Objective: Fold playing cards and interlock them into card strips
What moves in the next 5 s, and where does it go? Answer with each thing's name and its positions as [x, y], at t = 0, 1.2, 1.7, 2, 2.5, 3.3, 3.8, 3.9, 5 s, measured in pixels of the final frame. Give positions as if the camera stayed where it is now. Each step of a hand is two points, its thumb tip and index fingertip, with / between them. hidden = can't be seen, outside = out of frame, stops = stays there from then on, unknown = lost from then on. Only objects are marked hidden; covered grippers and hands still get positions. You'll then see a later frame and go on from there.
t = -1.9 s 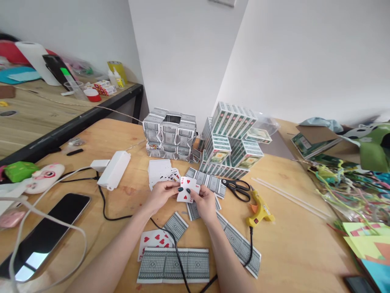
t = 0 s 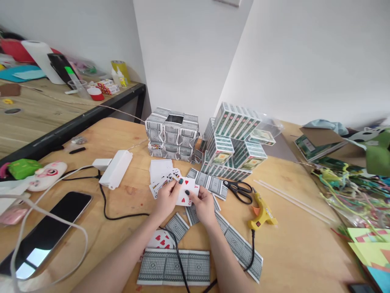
pair of red heart playing cards: [187, 191] [189, 189] [189, 189] [189, 189] [188, 185] [193, 190] stops
left hand: [180, 184]/[177, 194] [182, 188]/[177, 199] [182, 188]/[176, 199] [183, 189]/[178, 199] [181, 188]/[180, 194] [187, 197]/[189, 200] [185, 197]/[190, 194] [185, 198]/[190, 196] [185, 197]/[192, 192]
right hand: [189, 192]/[189, 191] [192, 190]/[192, 188] [192, 191]/[192, 188] [192, 191]/[192, 189] [197, 188]/[191, 183] [201, 190]/[197, 191] [200, 190]/[197, 187] [200, 190]/[197, 189] [205, 188]/[199, 194]

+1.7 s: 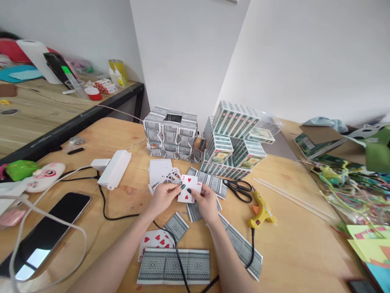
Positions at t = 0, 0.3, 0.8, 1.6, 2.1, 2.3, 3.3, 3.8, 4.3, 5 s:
left hand: [182, 188]/[175, 199] [182, 188]/[178, 198] [180, 187]/[180, 194] [186, 197]/[188, 200] [184, 197]/[189, 193] [185, 197]/[189, 195] [185, 197]/[191, 192] [181, 191]/[184, 190] [188, 197]/[191, 198] [187, 198]/[191, 200]
right hand: [191, 190]/[191, 188] [191, 190]/[191, 188] [196, 188]/[191, 182] [200, 189]/[196, 190] [199, 189]/[197, 186] [199, 189]/[197, 188] [204, 187]/[199, 193] [198, 188]/[193, 184] [199, 189]/[196, 189] [199, 189]/[198, 183]

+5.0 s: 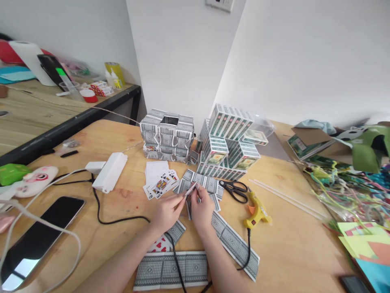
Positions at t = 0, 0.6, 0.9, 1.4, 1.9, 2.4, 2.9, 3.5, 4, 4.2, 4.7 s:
pair of red heart playing cards: [190, 190] [188, 191] [186, 192] [185, 194] [183, 196] [184, 197] [183, 198] stops
left hand: [184, 200]/[187, 202] [183, 196]/[178, 206] [183, 196]/[176, 207] [180, 194]/[181, 183] [178, 191]/[181, 183] [180, 191]/[185, 189] [177, 193]/[182, 185] [177, 194]/[182, 188] [177, 193]/[181, 191] [176, 193]/[181, 192] [176, 193]/[181, 184]
right hand: [196, 191]/[194, 185] [200, 185]/[193, 184] [195, 188]/[188, 192] [192, 188]/[190, 200] [190, 191]/[185, 187] [192, 191]/[188, 184] [192, 192]/[189, 188] [191, 193]/[188, 191] [191, 194]/[189, 192] [190, 194]/[189, 192] [190, 192]/[188, 187]

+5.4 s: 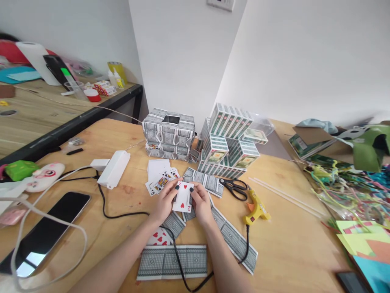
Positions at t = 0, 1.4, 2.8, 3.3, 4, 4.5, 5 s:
pair of red heart playing cards: [183, 197] [183, 198] [182, 202] [181, 205] [180, 198] stops
left hand: [179, 188]/[183, 180] [178, 190]/[183, 182] [176, 192]/[181, 192] [174, 194]/[179, 196] [177, 192]/[183, 184] [181, 190]/[181, 189] [179, 191]/[176, 196]
right hand: [192, 190]/[190, 187] [191, 190]/[189, 188] [190, 193]/[188, 190] [189, 196]/[187, 195] [189, 187]/[189, 192] [186, 189]/[186, 193] [183, 192]/[184, 196]

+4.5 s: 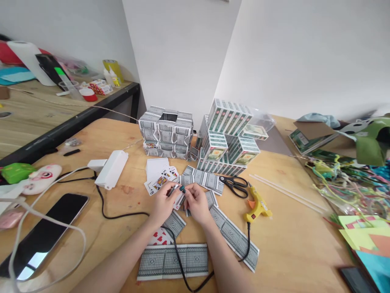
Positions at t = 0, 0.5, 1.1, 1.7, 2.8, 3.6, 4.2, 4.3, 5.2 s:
pair of red heart playing cards: [179, 194] [177, 197] [178, 198] [178, 199] [181, 192] [184, 186] [184, 189] stops
left hand: [180, 189]/[180, 188] [178, 190]/[175, 196] [178, 189]/[176, 196] [177, 189]/[176, 196] [180, 190]/[182, 188] [180, 187]/[179, 178] [181, 188]/[180, 178] [180, 186]/[178, 177] [177, 185]/[179, 180]
right hand: [185, 188]/[185, 192] [182, 191]/[183, 195] [182, 191]/[184, 197] [182, 195]/[181, 194] [190, 188]/[188, 189] [194, 183]/[193, 186] [193, 184]/[189, 184] [193, 184]/[190, 183] [190, 186]/[192, 190]

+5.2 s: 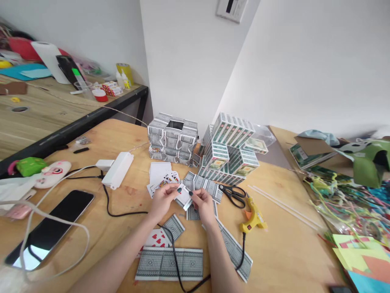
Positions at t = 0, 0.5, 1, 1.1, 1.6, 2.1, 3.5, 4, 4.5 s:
pair of red heart playing cards: [183, 197] [181, 200] [181, 198] [183, 196] [180, 197] [179, 201] [176, 207] [180, 201] [177, 200]
left hand: [179, 191]/[181, 186] [178, 191]/[180, 192] [174, 187]/[178, 187] [178, 190]/[180, 193] [174, 192]/[179, 192] [173, 195]/[178, 195] [172, 196]/[175, 202] [180, 193]/[182, 193] [179, 192]/[182, 194]
right hand: [191, 193]/[192, 196] [187, 194]/[184, 192] [189, 192]/[189, 195] [191, 191]/[191, 194] [188, 194]/[188, 194] [186, 196]/[186, 198] [181, 199]/[175, 210] [183, 196]/[175, 198] [182, 198]/[174, 197]

